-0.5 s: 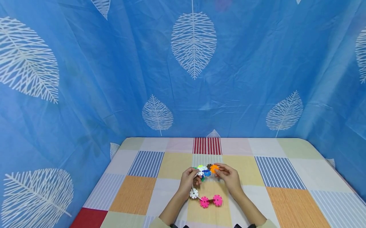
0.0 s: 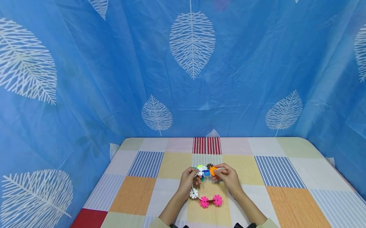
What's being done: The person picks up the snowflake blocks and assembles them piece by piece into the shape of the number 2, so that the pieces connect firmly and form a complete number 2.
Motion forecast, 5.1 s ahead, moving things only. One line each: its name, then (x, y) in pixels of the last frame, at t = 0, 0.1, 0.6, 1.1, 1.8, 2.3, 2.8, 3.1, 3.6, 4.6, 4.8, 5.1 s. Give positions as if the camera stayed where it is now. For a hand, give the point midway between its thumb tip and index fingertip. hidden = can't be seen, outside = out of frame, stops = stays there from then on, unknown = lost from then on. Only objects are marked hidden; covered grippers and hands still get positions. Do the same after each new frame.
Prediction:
light blue snowflake block: (206, 174) (206, 174) (206, 174) (206, 174) (206, 174) (210, 176) (217, 167) (217, 168) (217, 169) (215, 172) stops
right hand: (216, 171) (216, 171) (215, 173) (214, 168) (212, 179) (212, 177) (219, 169) (219, 170) (218, 171) (218, 174) stops

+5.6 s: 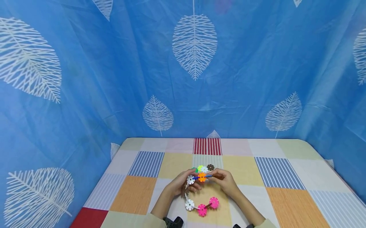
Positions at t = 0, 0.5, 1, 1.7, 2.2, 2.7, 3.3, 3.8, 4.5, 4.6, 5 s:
multicolored snowflake block chain: (190, 205) (190, 208) (190, 209) (190, 208) (189, 208) (191, 208) (190, 211) (190, 212) stops
orange snowflake block: (202, 177) (199, 179) (199, 180) (199, 179) (199, 181) (199, 181) (197, 183) stops
light blue snowflake block: (209, 177) (205, 177) (205, 177) (206, 176) (206, 179) (205, 179) (203, 179) stops
brown snowflake block: (210, 167) (210, 167) (212, 166) (212, 174) (211, 177) (210, 178) (209, 178) stops
white snowflake block: (205, 170) (205, 170) (205, 170) (205, 170) (205, 170) (205, 170) (205, 170) (206, 169) (212, 172) (212, 173) (211, 175)
left hand: (200, 174) (202, 179) (201, 179) (201, 179) (202, 180) (201, 179) (203, 180) stops
right hand: (211, 178) (212, 167) (214, 167) (214, 174) (212, 176) (210, 177) (210, 170) (208, 170) (214, 174) stops

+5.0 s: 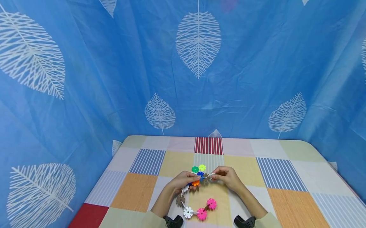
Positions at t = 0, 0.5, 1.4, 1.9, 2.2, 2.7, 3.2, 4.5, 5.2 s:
multicolored snowflake block chain: (188, 213) (187, 213) (188, 213) (188, 213) (188, 214) (188, 213) (189, 214) (173, 205) (179, 200)
orange snowflake block: (196, 183) (195, 183) (193, 181) (194, 182) (193, 182) (194, 182) (194, 183) (178, 174) (190, 172)
light blue snowflake block: (202, 179) (201, 179) (200, 176) (200, 176) (200, 177) (200, 177) (200, 178) (184, 168) (196, 168)
brown snowflake block: (206, 177) (205, 177) (204, 172) (204, 173) (204, 174) (204, 175) (203, 176) (187, 165) (200, 167)
white snowflake block: (212, 175) (211, 174) (208, 170) (209, 171) (209, 172) (209, 173) (209, 174) (193, 163) (205, 165)
neon yellow snowflake block: (202, 167) (202, 167) (209, 165) (215, 169) (215, 170) (214, 171) (213, 172) (198, 161) (211, 165)
orange snowflake block: hidden hidden hidden hidden hidden hidden hidden (187, 177) (234, 172)
left hand: (203, 181) (202, 180) (199, 178) (200, 179) (200, 179) (200, 179) (200, 180) (184, 170) (196, 168)
right hand: (214, 177) (213, 168) (211, 166) (217, 168) (217, 169) (216, 170) (214, 171) (189, 178) (234, 172)

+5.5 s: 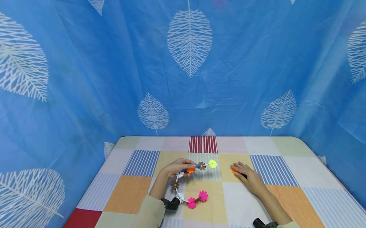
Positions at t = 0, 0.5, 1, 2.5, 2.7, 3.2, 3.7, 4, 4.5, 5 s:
multicolored snowflake block chain: (180, 198) (183, 199) (184, 186) (192, 152) (196, 152) (197, 158) stops
orange snowflake block: (191, 170) (197, 175) (202, 166) (210, 170) (211, 171) (209, 174) (208, 176) stops
light blue snowflake block: (197, 167) (203, 174) (208, 167) (208, 178) (207, 178) (205, 179) (203, 180) stops
brown snowflake block: (202, 166) (209, 174) (213, 169) (206, 184) (204, 183) (202, 183) (199, 185) stops
white snowflake block: (207, 165) hidden hidden (204, 189) (202, 186) (200, 188) (196, 189) stops
neon yellow snowflake block: (213, 164) (219, 174) hidden (201, 195) (198, 191) (197, 192) (192, 194) stops
left hand: (198, 168) (204, 174) (195, 168) (190, 155) (191, 156) (192, 159) (192, 160) (190, 159) (178, 167) (190, 184)
right hand: (235, 170) (212, 171) (212, 169) (208, 175) (209, 174) (206, 178) (206, 182) (210, 183) (234, 167) (239, 171)

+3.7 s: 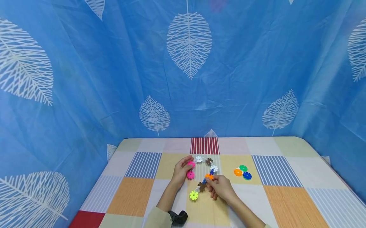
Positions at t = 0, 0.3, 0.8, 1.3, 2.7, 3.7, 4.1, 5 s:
white snowflake block: (198, 191) (198, 191) (198, 191) (198, 191) (199, 184) hidden hidden (199, 183)
neon yellow snowflake block: (194, 196) (193, 196) (194, 196) (194, 196) (195, 190) stops
orange snowflake block: (238, 172) (238, 172) (238, 172) (238, 171) (202, 188) stops
left hand: (193, 161) (192, 161) (180, 168) (192, 185) (198, 186) (198, 188) (198, 188) (198, 184)
right hand: (208, 184) (212, 184) (236, 168) (241, 172) (207, 189) (205, 193) (204, 193) (244, 166)

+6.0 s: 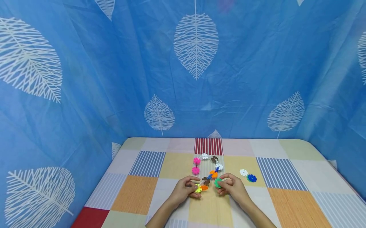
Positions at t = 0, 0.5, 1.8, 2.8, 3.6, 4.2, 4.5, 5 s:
green snowflake block: (218, 183) (212, 188) (210, 190) (210, 188) (210, 189) (210, 188) stops
dark blue snowflake block: (252, 178) (252, 178) (252, 178) (252, 178) (252, 177) (240, 175) (221, 182) (217, 185)
right hand: (220, 182) (213, 187) (211, 189) (218, 181) (254, 177) (243, 177) (223, 182) (218, 188)

